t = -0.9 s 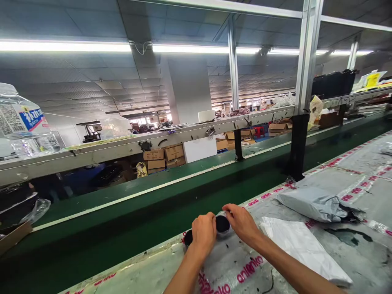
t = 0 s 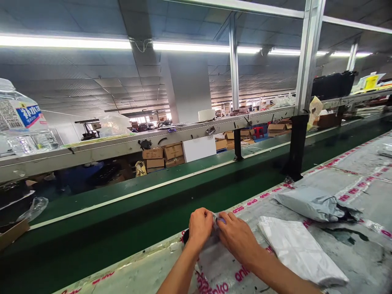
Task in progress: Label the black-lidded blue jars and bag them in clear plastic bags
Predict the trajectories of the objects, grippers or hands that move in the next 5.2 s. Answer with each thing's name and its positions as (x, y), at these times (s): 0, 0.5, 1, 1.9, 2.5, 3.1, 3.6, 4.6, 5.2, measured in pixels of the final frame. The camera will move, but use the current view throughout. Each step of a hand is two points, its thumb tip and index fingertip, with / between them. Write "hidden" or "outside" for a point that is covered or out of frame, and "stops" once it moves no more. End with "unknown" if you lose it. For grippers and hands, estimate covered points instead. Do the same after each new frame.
black-lidded blue jar: (218, 225) (217, 224) (219, 232) (215, 238) (215, 240) (256, 210) stops
clear plastic bag: (216, 221) (217, 219) (218, 228) (215, 236) (215, 235) (255, 207) stops
clear plastic bag: hidden hidden hidden hidden hidden hidden hidden (279, 246) (211, 243)
right hand: (223, 229)/(217, 230) (223, 216)/(220, 218) (218, 221)/(218, 219) (219, 250)/(211, 230) (220, 226)/(220, 231) (265, 198)/(264, 198) (320, 275)/(304, 271) (278, 236)/(283, 242) (219, 234)/(223, 241)

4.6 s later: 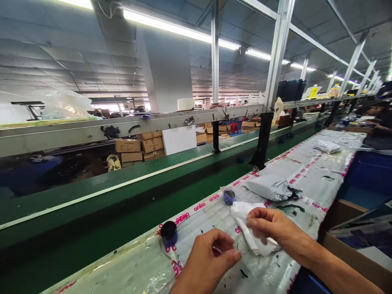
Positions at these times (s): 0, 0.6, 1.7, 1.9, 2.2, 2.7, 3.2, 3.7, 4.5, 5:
black-lidded blue jar: (228, 197) (228, 197) (228, 197) (228, 197) (228, 197) (228, 197) (228, 197) (228, 197) (228, 200) (209, 215)
clear plastic bag: (228, 194) (228, 194) (228, 194) (228, 194) (228, 194) (228, 194) (228, 194) (228, 194) (227, 197) (208, 212)
black-lidded blue jar: (169, 234) (169, 234) (169, 234) (165, 241) (165, 240) (165, 238) (163, 240) (170, 247) (172, 247) (173, 248)
clear plastic bag: (246, 228) (187, 235) (166, 225) (168, 225) (169, 230) (168, 226) (168, 230) (173, 238) (180, 240) (179, 242)
left hand: (238, 253)/(233, 247) (173, 245)/(175, 241) (151, 243)/(156, 243) (152, 248)/(159, 246) (151, 251)/(159, 249) (159, 251)/(161, 250) (160, 229)/(158, 237) (160, 231)/(158, 244) (175, 243)/(179, 235) (175, 237)/(176, 241)
right hand: (246, 219)/(249, 224) (195, 225)/(198, 231) (181, 230)/(178, 232) (181, 235)/(178, 239) (183, 237)/(178, 242) (179, 238)/(176, 241) (179, 223)/(177, 228) (181, 223)/(178, 223) (223, 191)/(223, 185) (209, 200)/(210, 206)

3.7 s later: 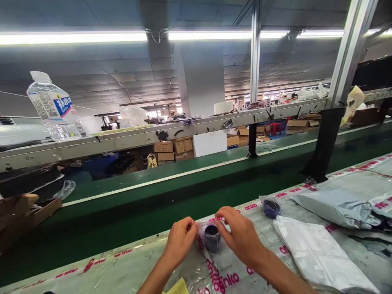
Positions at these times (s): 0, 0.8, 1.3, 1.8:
black-lidded blue jar: (271, 209) (269, 210) (246, 221) (231, 237)
clear plastic bag: (269, 206) (268, 205) (245, 217) (230, 233)
left hand: (196, 223)/(195, 234) (210, 238)/(215, 232) (210, 233)/(211, 237) (208, 233)/(207, 237)
right hand: (217, 221)/(214, 220) (263, 198)/(263, 191) (246, 204)/(247, 212) (225, 222)/(228, 231)

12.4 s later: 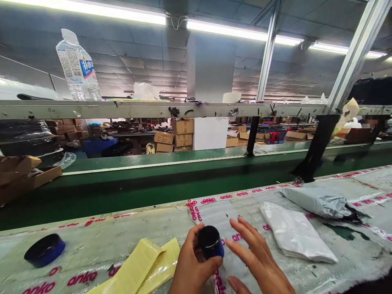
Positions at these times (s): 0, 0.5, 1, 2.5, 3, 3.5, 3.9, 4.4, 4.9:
black-lidded blue jar: (211, 243) (210, 249) (215, 247) (213, 226) stops
yellow label sheet: (132, 270) (132, 270) (132, 270) (132, 270) (132, 270) (132, 270) (123, 292) (130, 289) (134, 284)
left hand: (221, 259)/(209, 227) (216, 267)/(208, 232) (222, 260)/(210, 230) unknown

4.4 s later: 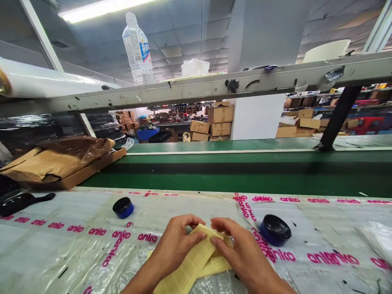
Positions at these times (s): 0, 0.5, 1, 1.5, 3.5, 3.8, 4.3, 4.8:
yellow label sheet: (190, 263) (195, 262) (199, 264) (199, 267) hidden (226, 248) (210, 260) (208, 261)
left hand: (203, 232)/(206, 228) (208, 230)/(206, 241) (212, 233)/(210, 241) (213, 235)/(206, 246) unknown
right hand: (216, 238)/(210, 225) (217, 234)/(211, 229) (220, 235)/(217, 238) (222, 233)/(222, 243) (219, 239)/(219, 239) (232, 243)/(226, 242) (224, 239)/(228, 248) (226, 236)/(228, 248)

